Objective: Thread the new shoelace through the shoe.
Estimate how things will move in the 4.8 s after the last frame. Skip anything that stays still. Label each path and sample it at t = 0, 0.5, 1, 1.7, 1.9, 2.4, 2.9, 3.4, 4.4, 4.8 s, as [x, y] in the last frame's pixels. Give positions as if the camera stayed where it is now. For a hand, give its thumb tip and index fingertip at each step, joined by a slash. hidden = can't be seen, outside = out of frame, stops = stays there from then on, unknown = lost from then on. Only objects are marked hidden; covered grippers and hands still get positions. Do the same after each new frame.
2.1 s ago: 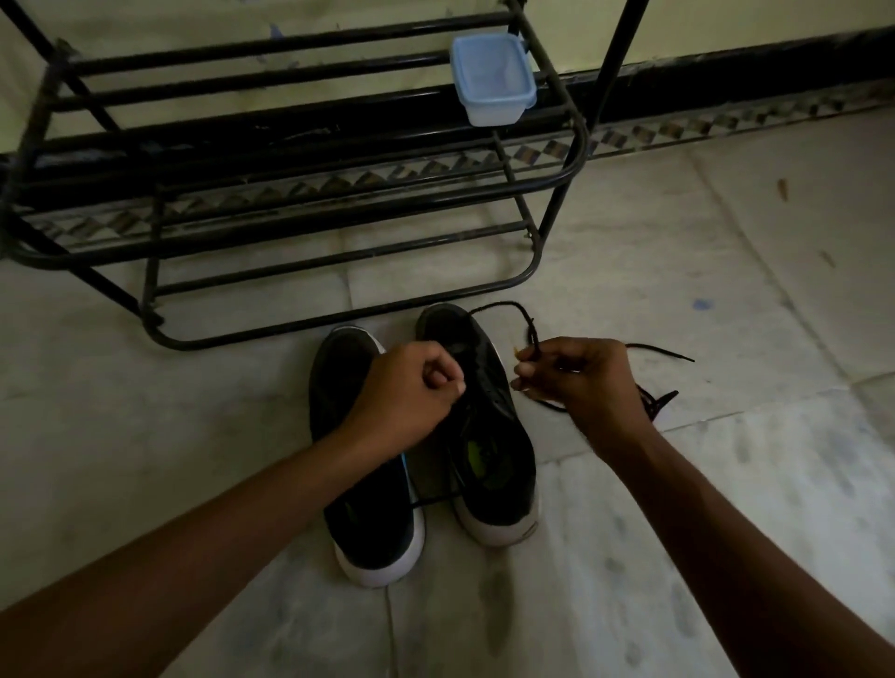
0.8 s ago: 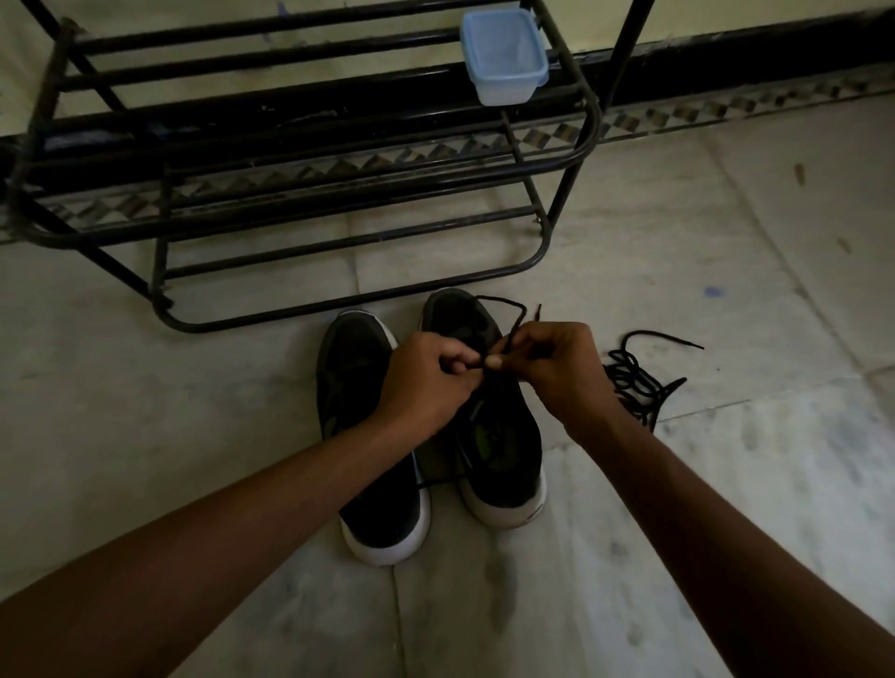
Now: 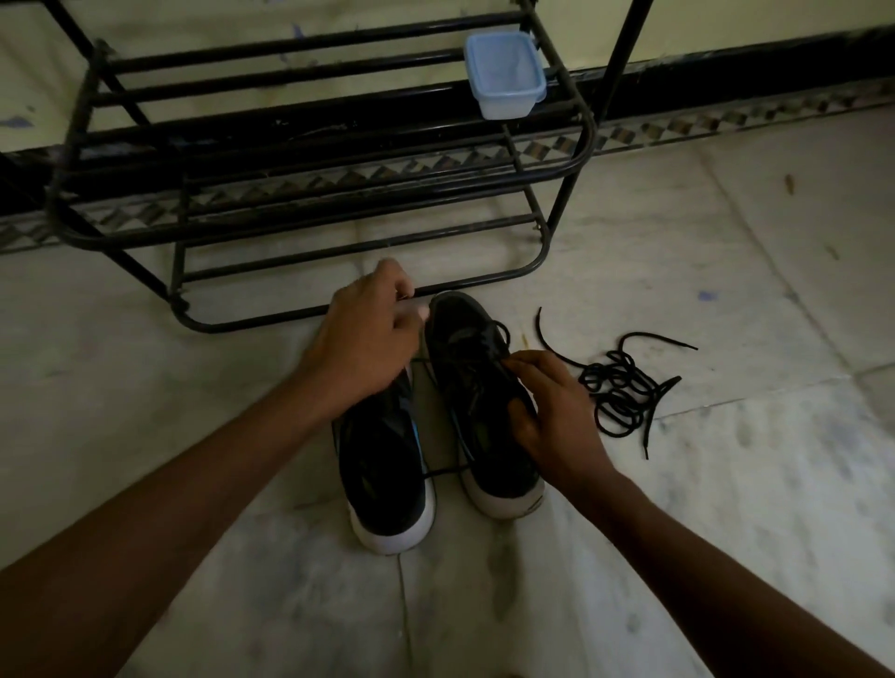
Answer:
black shoelace: [461, 352] [456, 390] [534, 380] [464, 333] [461, 309] [497, 327] [453, 350] [451, 344] [457, 355] [455, 354]
left hand: [428, 311]/[419, 304] [433, 397]/[438, 418] [508, 429]/[511, 421] [451, 290]/[461, 284] [392, 294]/[403, 286] [343, 318]/[344, 318] [449, 360]/[451, 351] [446, 353]/[454, 351] stops
right hand: [516, 398]/[505, 363] [516, 394]/[507, 356] [562, 394]/[542, 399] [488, 377]/[493, 344] [511, 324]/[510, 317] [527, 310]/[514, 276] [499, 402]/[492, 364] [474, 382]/[467, 358] [474, 376]/[461, 365] [462, 366]/[460, 367]

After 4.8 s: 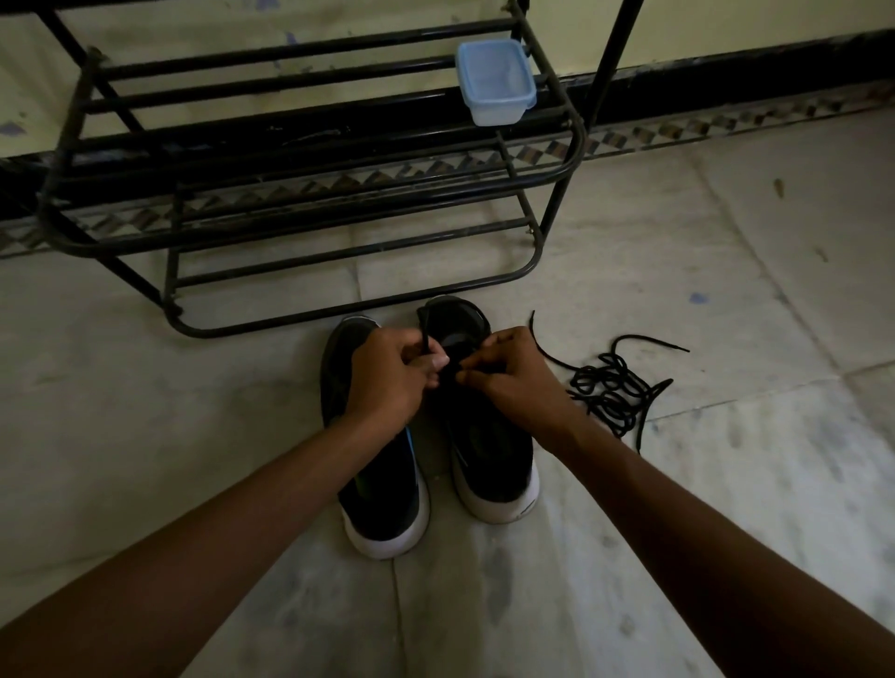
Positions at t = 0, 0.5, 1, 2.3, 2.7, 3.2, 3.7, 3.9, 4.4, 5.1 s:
black shoelace: [447, 358] [452, 358] [460, 356] [523, 375] [510, 357] [489, 422] [467, 423] [474, 408] [481, 377] [465, 345]
left hand: [436, 355]/[444, 356] [441, 361]/[449, 360] [457, 368]/[454, 365] [481, 398]/[463, 364] [480, 401]/[458, 364] [483, 391]/[472, 342] [474, 446]/[488, 442] [471, 450]/[491, 445] [472, 400]/[471, 321] [467, 374]/[457, 317]
right hand: [455, 370]/[453, 371] [463, 376]/[457, 378] [478, 373]/[462, 374] [543, 334]/[541, 337] [546, 348]/[528, 361] [518, 445]/[489, 446] [497, 390]/[511, 377] [501, 387]/[517, 391] [474, 346]/[467, 347] [488, 333]/[482, 342]

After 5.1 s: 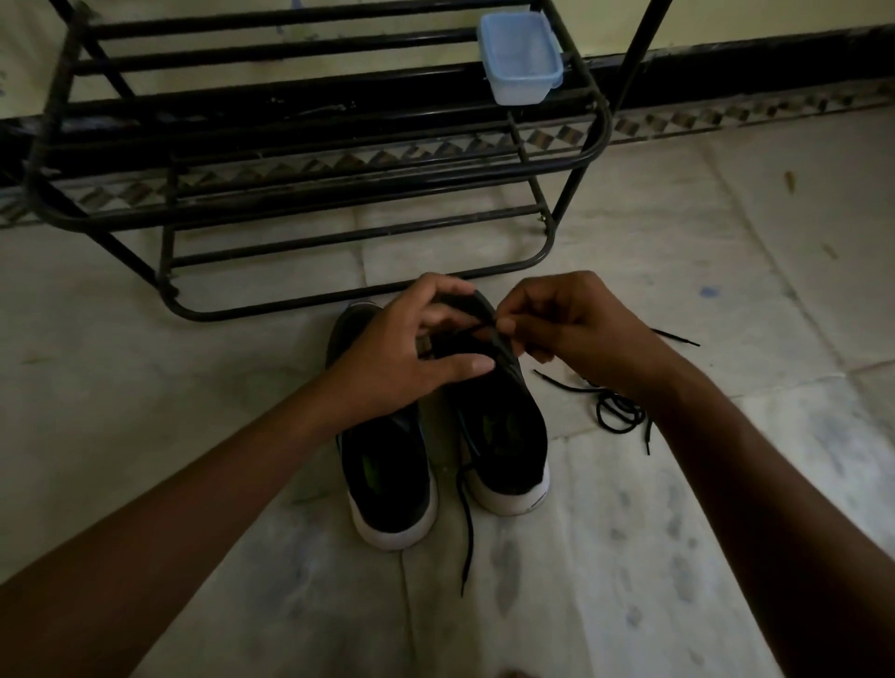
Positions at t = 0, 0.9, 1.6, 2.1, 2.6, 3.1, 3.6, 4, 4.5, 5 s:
black shoelace: [484, 335] [458, 375] [465, 376] [469, 377] [471, 374] [477, 373] [485, 374] [504, 347] [519, 365] [525, 403]
left hand: [486, 365]/[475, 306] [454, 363]/[463, 355] [449, 368]/[449, 368] [458, 368]/[466, 364] [459, 361]/[462, 368] [471, 363]/[476, 366] [485, 382]/[478, 333] [494, 396]/[478, 329] [495, 396]/[478, 325] [495, 404]/[505, 361]
right hand: [508, 323]/[501, 332] [498, 402]/[487, 373] [485, 389]/[482, 368] [485, 388]/[480, 369] [487, 384]/[480, 368] [489, 382]/[479, 372] [499, 375]/[488, 378] [558, 335]/[551, 329] [558, 354]/[541, 357] [545, 401]/[527, 399]

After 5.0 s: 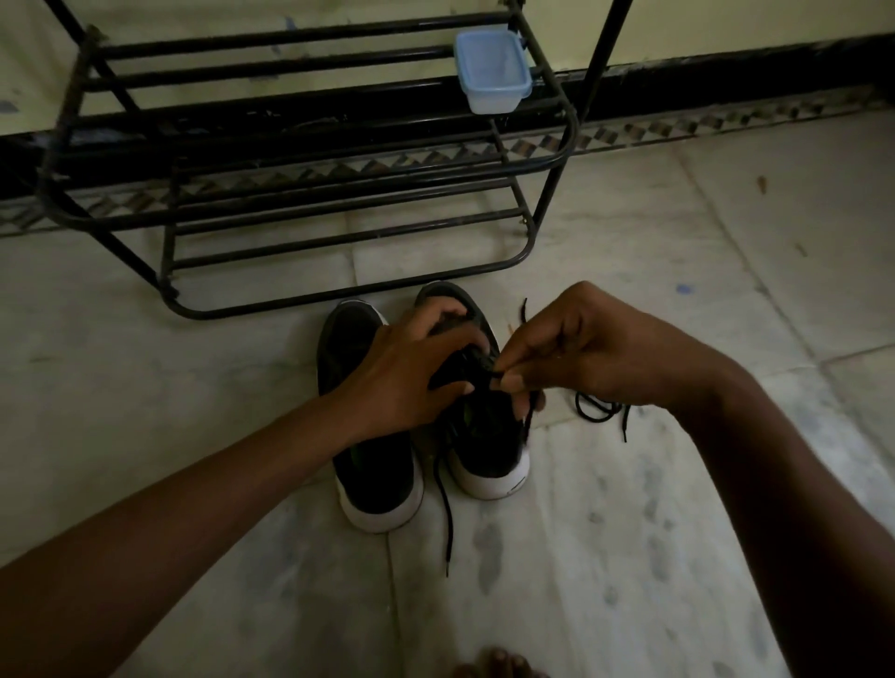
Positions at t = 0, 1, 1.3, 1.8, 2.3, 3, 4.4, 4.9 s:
black shoelace: [492, 380] [482, 367] [501, 341] [495, 325] [499, 320] [475, 345] [450, 367] [463, 391]
left hand: [474, 390]/[483, 350] [377, 413]/[422, 411] [487, 350]/[496, 305] [433, 288]/[433, 288] [478, 379]/[473, 364] [480, 363]/[473, 353] [429, 331]/[411, 353] [477, 395]/[470, 425]
right hand: [510, 378]/[495, 377] [496, 326]/[498, 320] [527, 303]/[521, 306] [557, 370]/[545, 364] [504, 345]/[504, 341] [488, 341]/[486, 338] [501, 382]/[495, 355] [497, 382]/[499, 336]

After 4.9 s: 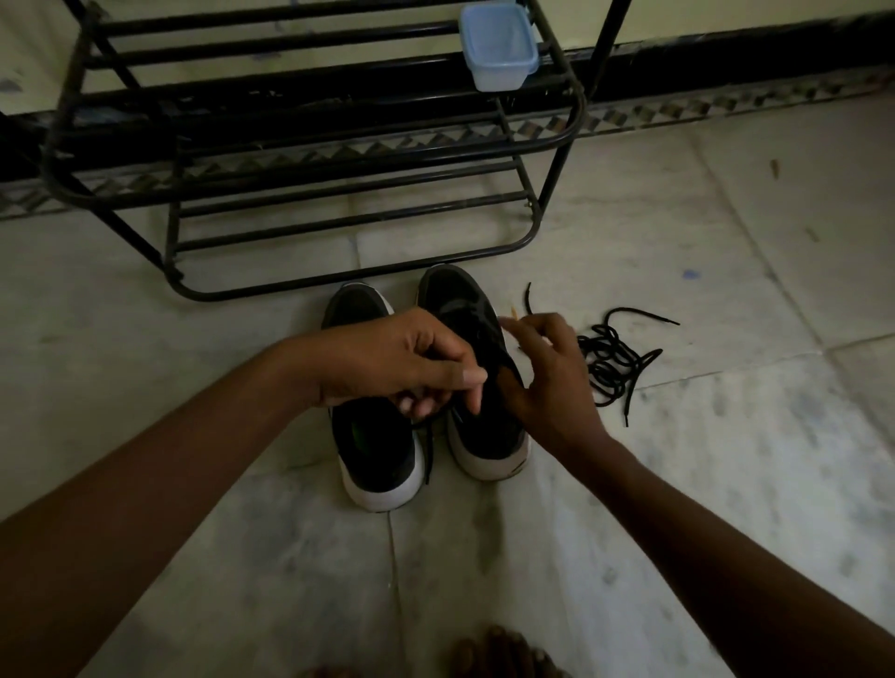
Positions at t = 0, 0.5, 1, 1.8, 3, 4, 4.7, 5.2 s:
black shoelace: [464, 370] [486, 371] [475, 369] [461, 312] [505, 330] [500, 337] [468, 338] [476, 357]
left hand: [478, 375]/[471, 405] [468, 362]/[462, 366] [457, 361]/[445, 362] [422, 302]/[431, 296] [482, 359]/[482, 354] [489, 356]/[486, 352] [408, 284]/[411, 291] [478, 354]/[470, 388]
right hand: [500, 365]/[502, 319] [533, 387]/[508, 373] [534, 409]/[513, 402] [503, 308]/[494, 300] [516, 329]/[521, 325] [502, 346]/[503, 342] [501, 371]/[500, 347] [497, 367]/[504, 330]

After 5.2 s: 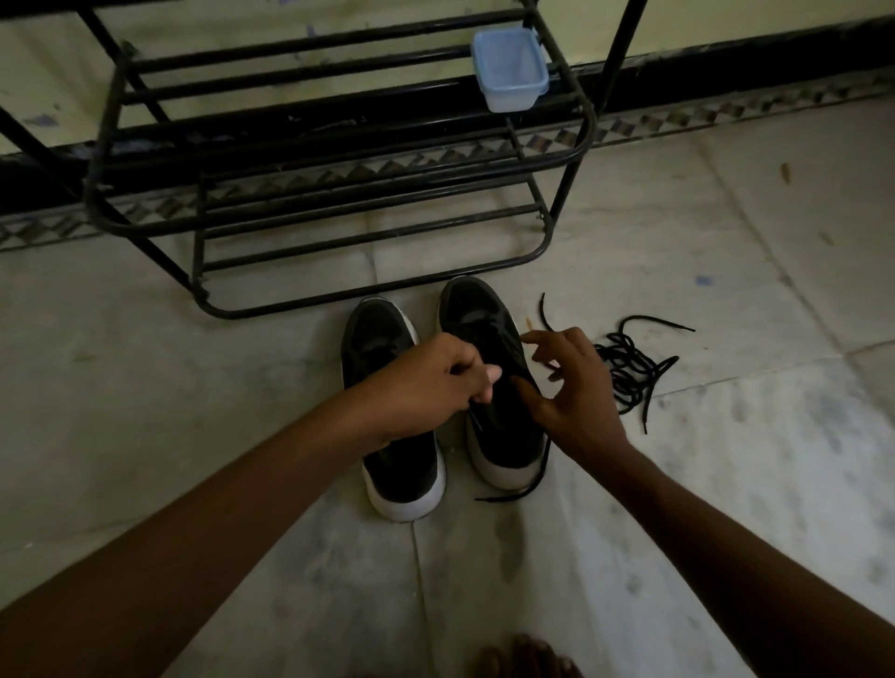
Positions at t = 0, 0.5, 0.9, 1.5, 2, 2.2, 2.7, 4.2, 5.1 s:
black shoelace: [496, 369] [546, 376] [555, 367] [529, 381] [463, 338] [466, 315] [466, 303] [487, 358] [517, 371]
left hand: [499, 366]/[491, 400] [533, 386]/[540, 402] [524, 395]/[548, 384] [487, 370]/[492, 375] [436, 338]/[441, 326] [406, 315]/[419, 306] [391, 320]/[397, 317] [480, 372]/[477, 355] [490, 374]/[481, 352]
right hand: [516, 378]/[521, 342] [553, 343]/[548, 337] [566, 342]/[563, 334] [553, 347]/[552, 350] [487, 349]/[484, 332] [509, 320]/[502, 312] [517, 336]/[516, 315] [494, 369]/[488, 368] [531, 370]/[526, 374]

